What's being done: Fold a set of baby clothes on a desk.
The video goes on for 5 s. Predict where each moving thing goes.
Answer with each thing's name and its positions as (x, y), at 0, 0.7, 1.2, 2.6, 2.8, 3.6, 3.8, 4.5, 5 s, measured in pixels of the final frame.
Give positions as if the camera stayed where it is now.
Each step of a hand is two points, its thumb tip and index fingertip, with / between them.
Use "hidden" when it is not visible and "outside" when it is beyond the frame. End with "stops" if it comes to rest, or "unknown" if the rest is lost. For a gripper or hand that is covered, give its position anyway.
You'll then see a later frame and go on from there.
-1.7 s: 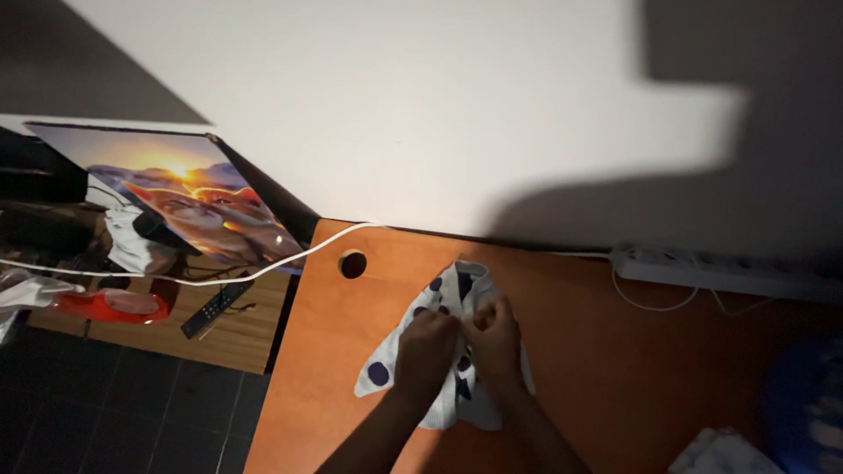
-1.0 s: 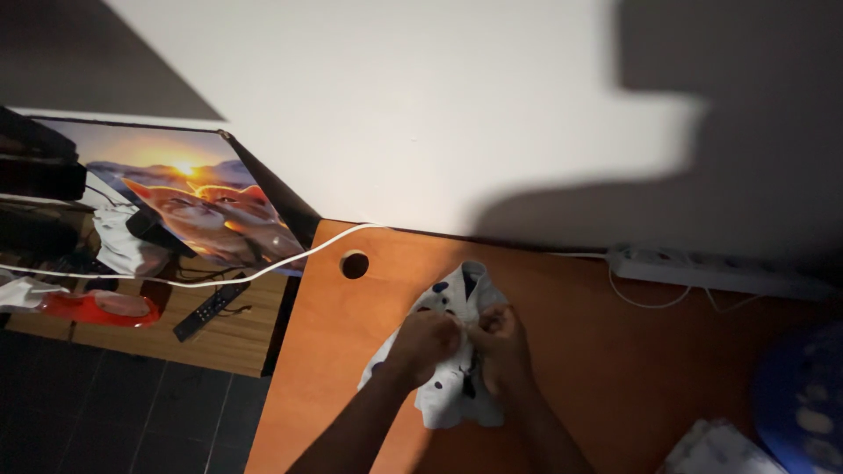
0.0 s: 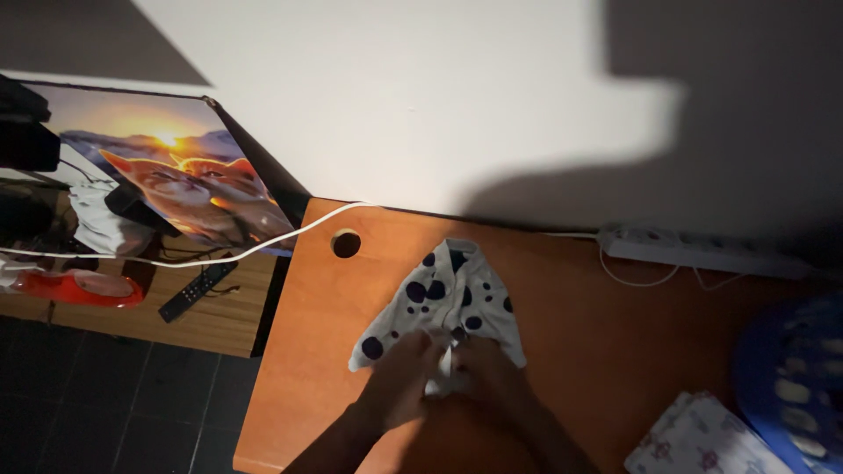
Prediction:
white baby cardigan with dark polka dots: (445, 309) (451, 300) (444, 312) (445, 304) (446, 308) (450, 307) (451, 304) (467, 300) (453, 304)
left hand: (434, 379)/(437, 344) (425, 355)/(429, 341) (434, 348)/(426, 342) (452, 352)/(451, 359) (448, 350)/(445, 355) (449, 340)/(451, 334) (454, 330)/(460, 326) (486, 330)/(464, 328) (501, 323)/(498, 324)
right hand: (452, 377)/(457, 359) (476, 358)/(475, 346) (455, 364)/(450, 359) (454, 362)/(463, 360) (458, 357)/(456, 343) (459, 338)/(467, 330) (468, 332)/(479, 326) (519, 356)/(531, 360) (523, 323)/(528, 323)

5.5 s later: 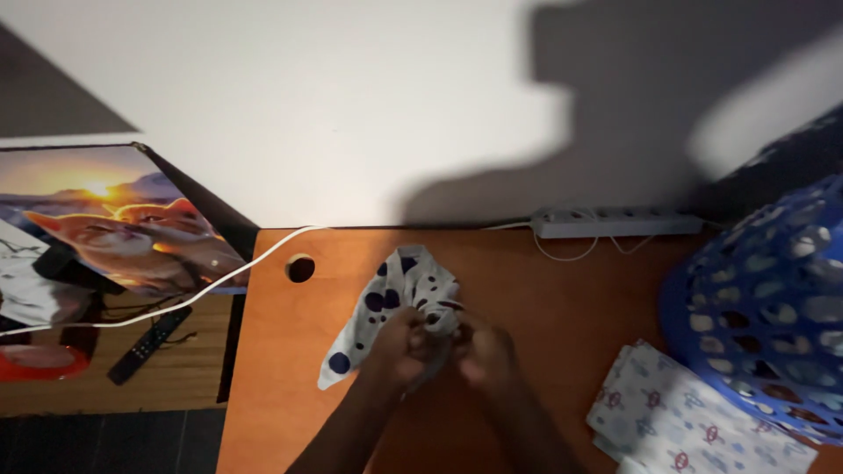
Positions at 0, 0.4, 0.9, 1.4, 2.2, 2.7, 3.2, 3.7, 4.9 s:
white baby cardigan with dark polka dots: (399, 313) (396, 319) (398, 325) (400, 328) (413, 324) (423, 315) (421, 331) (414, 328) (434, 331)
left hand: (422, 317)/(415, 325) (429, 300)/(437, 309) (409, 296)/(419, 298) (449, 309)/(431, 305) (368, 289)/(353, 274) (379, 294)/(372, 277) (356, 321)/(363, 311) (391, 369)/(369, 349) (496, 342)/(498, 299)
right hand: (463, 314)/(456, 312) (451, 310)/(460, 306) (473, 319)/(473, 307) (459, 324)/(463, 302) (470, 306)/(487, 300) (486, 291)/(489, 279) (506, 312)/(509, 301) (447, 344)/(459, 341) (573, 316)/(575, 307)

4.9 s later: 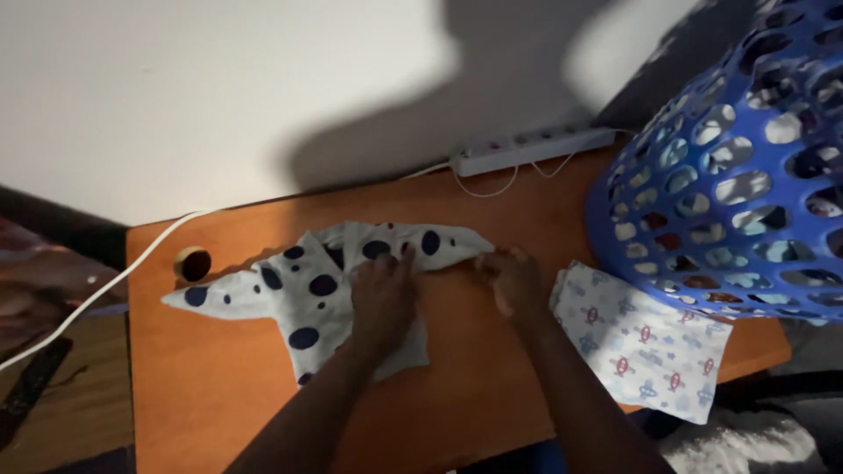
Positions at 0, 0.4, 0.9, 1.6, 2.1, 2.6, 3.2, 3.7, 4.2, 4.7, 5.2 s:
white baby cardigan with dark polka dots: (349, 300) (351, 301) (357, 298) (356, 298) (347, 302) (337, 306) (329, 308) (324, 306) (311, 322) (294, 332) (278, 356)
left hand: (413, 297)/(408, 253) (429, 265)/(437, 231) (442, 265)/(463, 240) (442, 275)/(471, 252) (444, 282)/(456, 245) (382, 259)/(380, 242) (319, 262)/(318, 248) (342, 276)/(333, 244) (199, 306)/(150, 302) (139, 332)/(118, 325) (142, 339)/(126, 342)
right hand: (487, 255)/(489, 246) (485, 261)/(492, 249) (489, 261)/(491, 242) (492, 257)/(489, 249) (499, 242)/(507, 231) (428, 237)/(435, 222) (363, 266)/(369, 248) (340, 286)/(354, 239) (276, 300)/(274, 263) (150, 333)/(104, 301) (157, 336)/(139, 331)

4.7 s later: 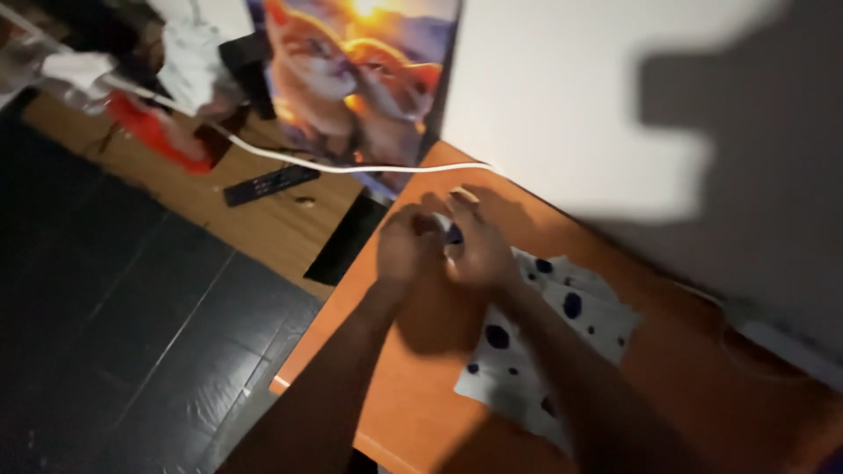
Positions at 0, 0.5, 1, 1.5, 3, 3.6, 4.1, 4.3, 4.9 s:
white baby cardigan with dark polka dots: (543, 340) (522, 349) (529, 351) (518, 345) (577, 346) (571, 349) (568, 349) (572, 348) (583, 321)
left hand: (433, 229)/(426, 213) (442, 241)/(428, 232) (432, 253)/(431, 241) (416, 252)/(403, 236) (594, 312)/(602, 270) (552, 340)/(586, 319) (493, 351)/(518, 346) (492, 343)/(517, 340) (524, 324)/(529, 311)
right hand: (450, 242)/(451, 196) (450, 247)/(444, 233) (459, 241)/(442, 237) (468, 204)/(474, 213) (621, 307)/(631, 295) (611, 346)/(627, 313) (603, 412)/(605, 384) (609, 424)/(610, 405) (620, 380)/(623, 365)

